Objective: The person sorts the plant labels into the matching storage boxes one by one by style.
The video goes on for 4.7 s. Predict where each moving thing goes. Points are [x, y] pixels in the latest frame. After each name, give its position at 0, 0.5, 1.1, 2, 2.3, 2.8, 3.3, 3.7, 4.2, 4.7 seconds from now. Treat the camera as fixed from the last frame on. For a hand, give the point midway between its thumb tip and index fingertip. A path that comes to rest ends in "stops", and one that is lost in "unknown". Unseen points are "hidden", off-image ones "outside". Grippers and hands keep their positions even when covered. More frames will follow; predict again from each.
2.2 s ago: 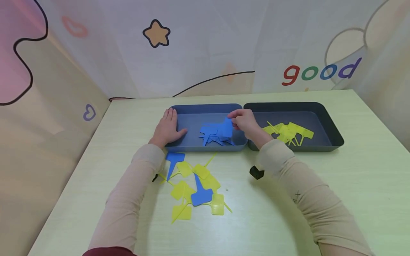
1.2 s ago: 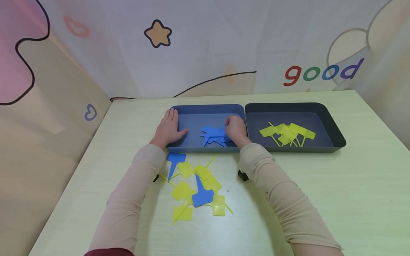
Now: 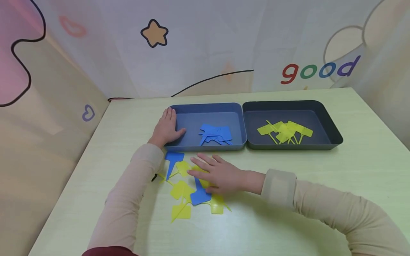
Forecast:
blue plant label: [201, 196] [198, 196] [198, 199] [197, 184] [192, 142] [211, 113] [216, 126] [216, 128] [218, 130] [219, 130]
right hand: [200, 178] [202, 193] [203, 195] [201, 176] [201, 140] [217, 112] [221, 123] [223, 126] [226, 123] [206, 131]

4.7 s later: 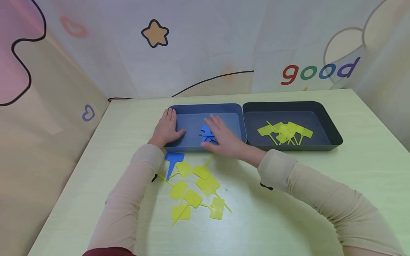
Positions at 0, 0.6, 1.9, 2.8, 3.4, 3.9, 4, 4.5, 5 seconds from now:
yellow plant label: [217, 208] [217, 208] [217, 203] [238, 163] [273, 125] [286, 132] stops
right hand: [206, 132] [208, 190] [218, 198] [236, 157] [272, 120] [287, 127] [287, 128] [287, 126] [263, 109]

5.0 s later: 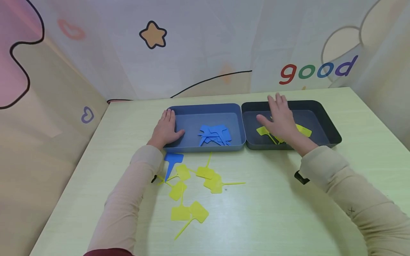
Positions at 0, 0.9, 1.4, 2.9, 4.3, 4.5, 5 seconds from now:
yellow plant label: [199, 212] [199, 212] [198, 213] [216, 178] [280, 132] stops
right hand: [261, 108] [201, 200] [202, 207] [219, 164] [284, 131] [284, 132] [274, 110]

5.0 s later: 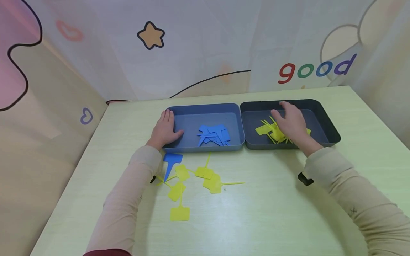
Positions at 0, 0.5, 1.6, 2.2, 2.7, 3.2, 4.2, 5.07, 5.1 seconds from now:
yellow plant label: [180, 213] [180, 213] hidden [180, 215] [183, 214] [188, 211] [198, 187] [261, 108] [263, 109]
right hand: [273, 109] [218, 142] [181, 211] [184, 209] [193, 209] [196, 203] [203, 177] [265, 107] [267, 108]

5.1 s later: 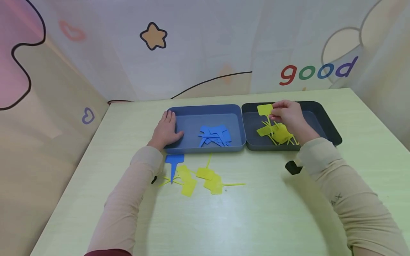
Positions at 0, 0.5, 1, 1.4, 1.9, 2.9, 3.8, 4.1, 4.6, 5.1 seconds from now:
yellow plant label: [265, 110] [285, 124] [285, 128] stops
yellow plant label: [205, 174] [205, 174] [205, 174] [205, 174] [205, 174] [204, 170] [214, 158] [229, 129] [274, 108] [294, 123]
right hand: [269, 109] [288, 122] [291, 120] [270, 99] [212, 149] [203, 172] [213, 151] [232, 123] [277, 107] [296, 122]

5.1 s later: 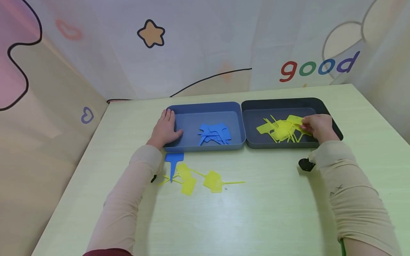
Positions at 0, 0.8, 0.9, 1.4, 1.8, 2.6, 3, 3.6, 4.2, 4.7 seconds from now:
yellow plant label: [213, 180] [213, 180] [213, 180] [213, 180] [213, 180] [210, 177] [213, 178] [226, 148] [266, 117] [278, 127]
right hand: [297, 120] [294, 95] [282, 93] [219, 136] [208, 167] [213, 174] [215, 168] [228, 140] [270, 115] [281, 125]

